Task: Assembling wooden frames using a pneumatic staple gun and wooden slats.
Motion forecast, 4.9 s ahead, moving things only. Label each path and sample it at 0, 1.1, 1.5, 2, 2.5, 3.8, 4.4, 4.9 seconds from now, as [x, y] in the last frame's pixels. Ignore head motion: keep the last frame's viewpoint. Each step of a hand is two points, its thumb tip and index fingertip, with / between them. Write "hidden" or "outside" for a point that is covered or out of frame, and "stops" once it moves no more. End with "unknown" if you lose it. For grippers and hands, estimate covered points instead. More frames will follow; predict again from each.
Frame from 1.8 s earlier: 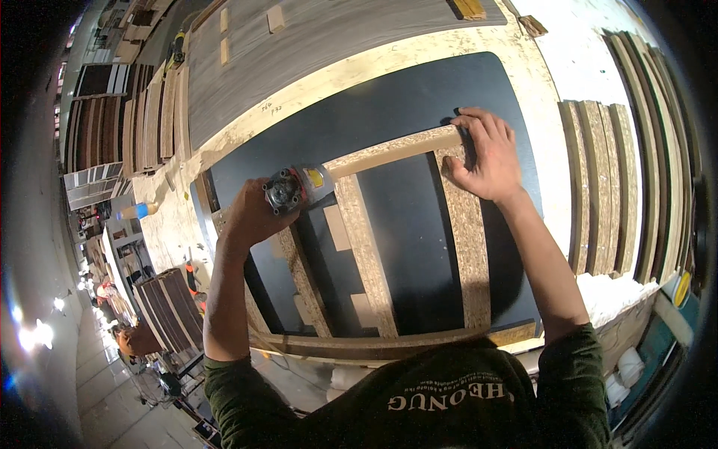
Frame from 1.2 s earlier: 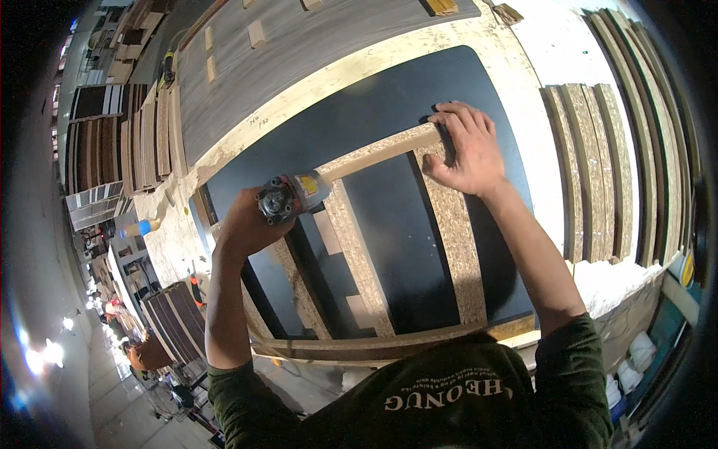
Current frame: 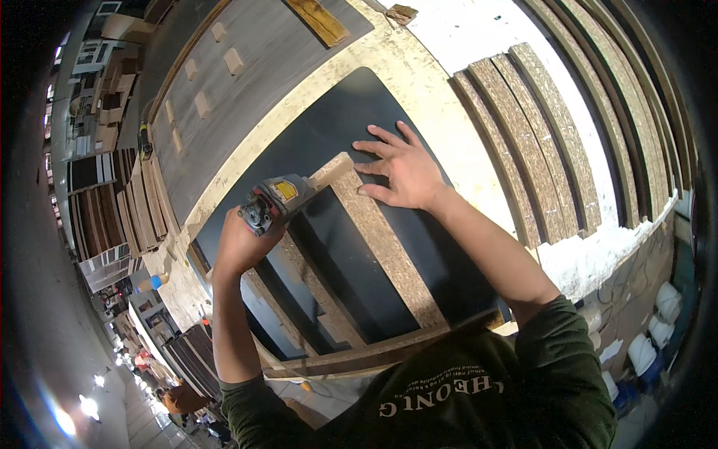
grey pneumatic staple gun: [274, 202] [283, 201] [283, 203] [287, 197] [295, 195] [295, 187] [305, 181] [313, 242]
left hand: [283, 222]/[277, 208] [286, 223]/[282, 207] [287, 222]/[282, 208] [289, 219]/[282, 205] [292, 218]/[285, 205] [302, 207]/[294, 191] [310, 205]/[302, 189] [316, 249]/[308, 230]
right hand: [366, 192]/[362, 169] [367, 174]/[343, 149] [365, 165]/[343, 149] [359, 160]/[343, 149] [361, 166]/[345, 148] [363, 166]/[347, 147] unknown

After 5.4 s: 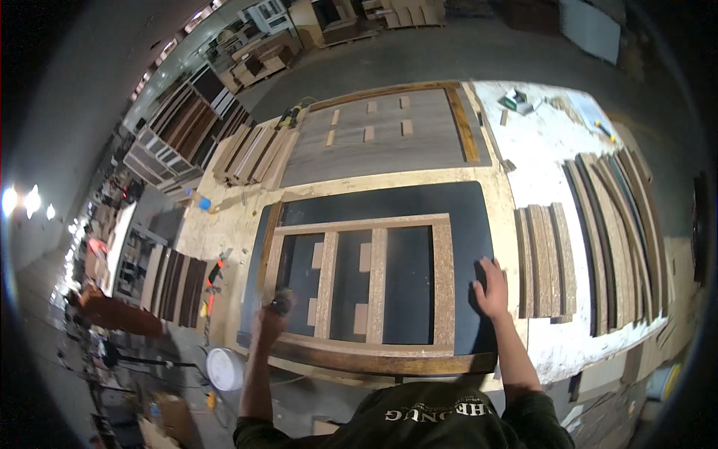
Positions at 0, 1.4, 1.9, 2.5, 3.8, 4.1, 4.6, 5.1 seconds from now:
grey pneumatic staple gun: [279, 305] hidden [222, 315] stops
wooden slat frame: [352, 284] [347, 248] [329, 212] [340, 288] [348, 287] stops
left hand: [284, 316]/[274, 309] [264, 260]/[251, 256] [252, 226]/[231, 220] [249, 281]/[262, 280] [282, 299]/[263, 283] [282, 300]/[265, 282] [276, 304]/[259, 289] [272, 318]/[255, 309]
right hand: [476, 281]/[479, 261] [442, 252]/[465, 241] [457, 216]/[482, 208] [486, 304]/[480, 294] [444, 315]/[465, 310] [441, 319]/[464, 317] [453, 330]/[466, 329] [449, 342]/[456, 343]

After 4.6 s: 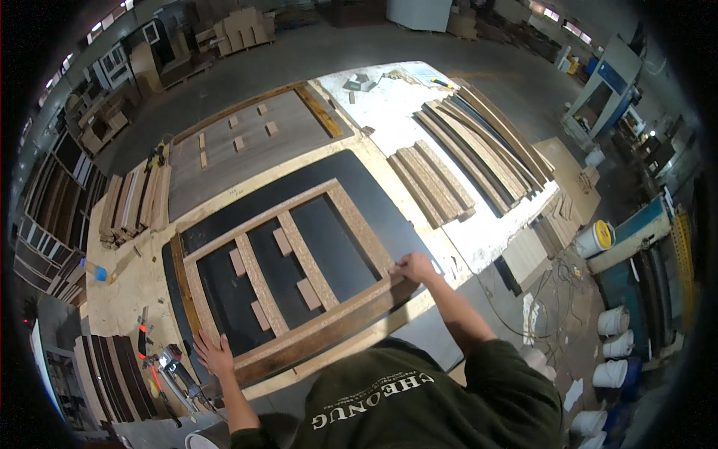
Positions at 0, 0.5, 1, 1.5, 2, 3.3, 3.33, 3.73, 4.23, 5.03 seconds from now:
grey pneumatic staple gun: [175, 374] [175, 374] [175, 374] [175, 374] [175, 374] [181, 371] [181, 372] [158, 394] [209, 385] [211, 379]
left hand: [221, 336]/[198, 329] [224, 352]/[203, 354] [223, 356]/[202, 355] [224, 353]/[203, 352] [235, 348]/[210, 348] [201, 372]/[180, 369] [200, 372]/[179, 368] [157, 397]/[164, 396] [211, 397]/[198, 383] [213, 391]/[205, 375]
right hand: [391, 269]/[400, 266] [395, 277]/[401, 277] [398, 280]/[402, 279] [400, 278]/[405, 277] [395, 268]/[399, 260] [263, 363]/[253, 350] [263, 364]/[253, 350] [259, 366]/[242, 346] [257, 368]/[230, 346] [256, 369]/[230, 347]

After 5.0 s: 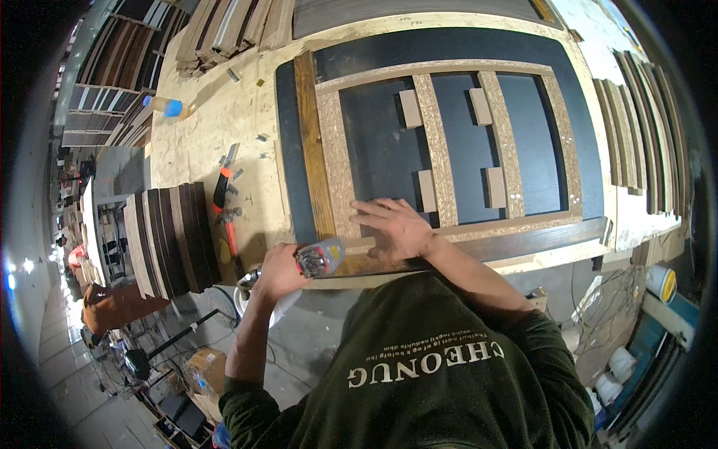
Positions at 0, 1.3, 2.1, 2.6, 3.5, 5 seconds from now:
grey pneumatic staple gun: [317, 259] [327, 267] [388, 261] [403, 241] [412, 239] [474, 221]
left hand: [316, 275]/[308, 248] [325, 287]/[313, 265] [391, 285]/[372, 260] [409, 260]/[391, 235] [417, 256]/[408, 235] [477, 245]/[466, 221]
right hand: [381, 253]/[357, 218] [378, 250]/[360, 229] [552, 169]/[567, 146] [558, 169]/[573, 148] [556, 167]/[571, 147] [560, 179]/[565, 145]

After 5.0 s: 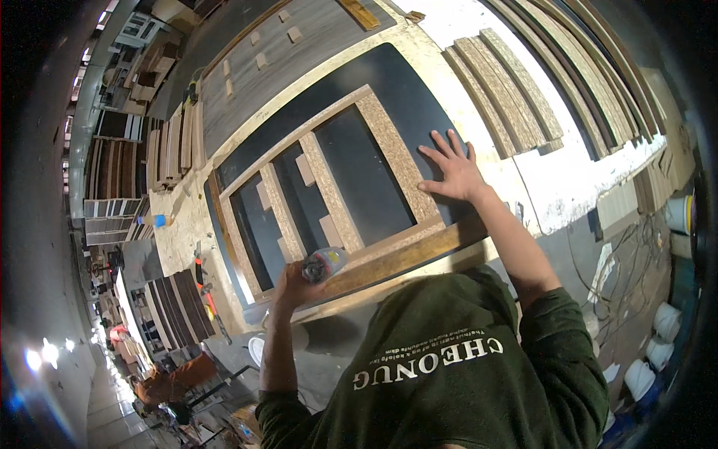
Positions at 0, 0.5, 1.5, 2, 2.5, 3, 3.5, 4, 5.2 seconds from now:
grey pneumatic staple gun: [322, 265] [323, 268] [345, 262] [380, 242] [385, 238] [392, 234] [399, 234] [398, 230] [239, 300]
left hand: [328, 284]/[317, 267] [329, 287]/[313, 269] [351, 281]/[342, 264] [385, 258]/[375, 242] [389, 253]/[385, 237] [397, 250]/[393, 233] [400, 249]/[393, 231] [404, 247]/[398, 232] [247, 311]/[238, 302]
right hand: [422, 189]/[424, 149] [421, 189]/[422, 149] [420, 188]/[420, 151] [417, 187]/[417, 151] [417, 187]/[417, 151] [417, 188]/[416, 151] [416, 187]/[415, 152] [417, 187]/[416, 151] [391, 113]/[400, 87]

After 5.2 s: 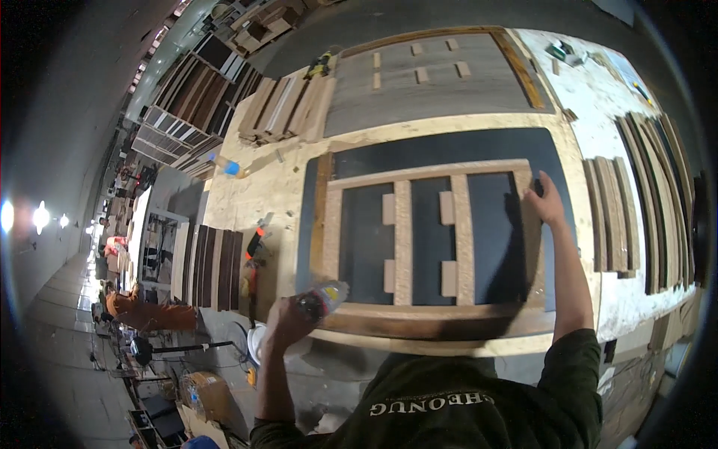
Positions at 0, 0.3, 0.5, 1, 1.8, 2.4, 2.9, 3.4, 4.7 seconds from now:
grey pneumatic staple gun: [320, 301] [253, 256] [257, 226] [309, 196] [315, 193] [316, 190] [372, 165] [378, 169] [409, 183]
left hand: [325, 316]/[315, 301] [256, 267]/[253, 256] [254, 238]/[254, 222] [302, 205]/[301, 193] [311, 202]/[308, 191] [312, 203]/[312, 188] [368, 180]/[373, 170] [374, 180]/[376, 173] [411, 199]/[409, 186]
right hand: [528, 192]/[541, 173] [523, 171]/[536, 155] [523, 168]/[530, 162] [532, 166]/[538, 167] [529, 166]/[536, 166] [524, 167]/[534, 164] [529, 168]/[535, 167] [526, 167]/[533, 167] [515, 173]/[520, 161]

